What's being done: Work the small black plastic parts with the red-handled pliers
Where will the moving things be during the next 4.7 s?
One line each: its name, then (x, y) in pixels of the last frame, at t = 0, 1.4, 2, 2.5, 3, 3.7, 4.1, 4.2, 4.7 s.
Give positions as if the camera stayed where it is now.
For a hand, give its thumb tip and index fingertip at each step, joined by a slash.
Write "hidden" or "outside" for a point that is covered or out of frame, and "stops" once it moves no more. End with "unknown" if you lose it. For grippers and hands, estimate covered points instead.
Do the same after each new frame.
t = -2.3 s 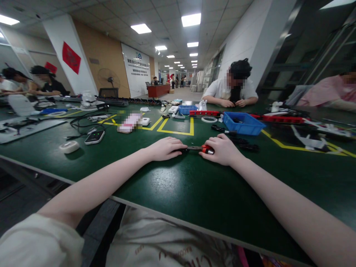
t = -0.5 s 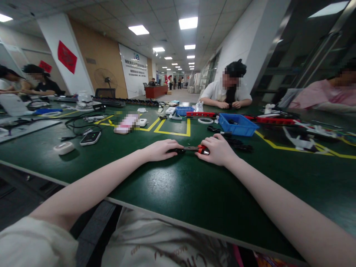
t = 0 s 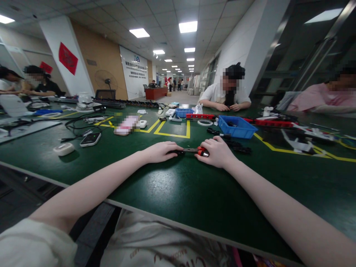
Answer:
small black plastic part: (179, 153) (179, 153) (179, 153) (179, 153) (180, 153) (182, 152) (179, 151) (179, 151) (174, 144)
left hand: (176, 156)/(184, 151) (175, 152)/(182, 151) (175, 154)/(184, 152) (175, 155)/(185, 151) (175, 155)/(186, 150) (184, 156)/(188, 150) (185, 155)/(186, 151) (184, 155)/(186, 151) (180, 147)/(181, 144)

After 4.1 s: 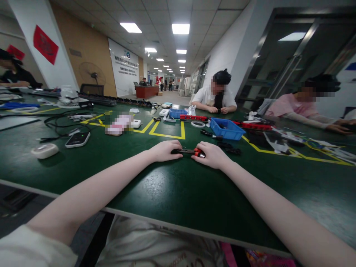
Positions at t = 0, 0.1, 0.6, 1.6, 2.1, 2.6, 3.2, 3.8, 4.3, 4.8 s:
red-handled needle-nose pliers: (197, 152) (197, 152) (199, 148) (200, 150) (200, 150) (200, 150) (200, 150) (200, 149) (203, 145) (200, 147)
small black plastic part: (177, 152) (177, 152) (171, 145) (169, 140) (167, 138) (173, 141) (173, 143) (173, 143) (175, 145) (176, 148)
left hand: (183, 156)/(184, 153) (182, 156)/(183, 153) (177, 148)/(178, 146) unknown
right hand: (193, 156)/(198, 153) (193, 156)/(197, 152) (195, 150)/(199, 148) (138, 182)/(127, 163) outside/(73, 238) outside/(67, 265) (204, 156)/(202, 143) (204, 154)/(209, 151) (207, 151)/(212, 142) (204, 153)/(208, 142)

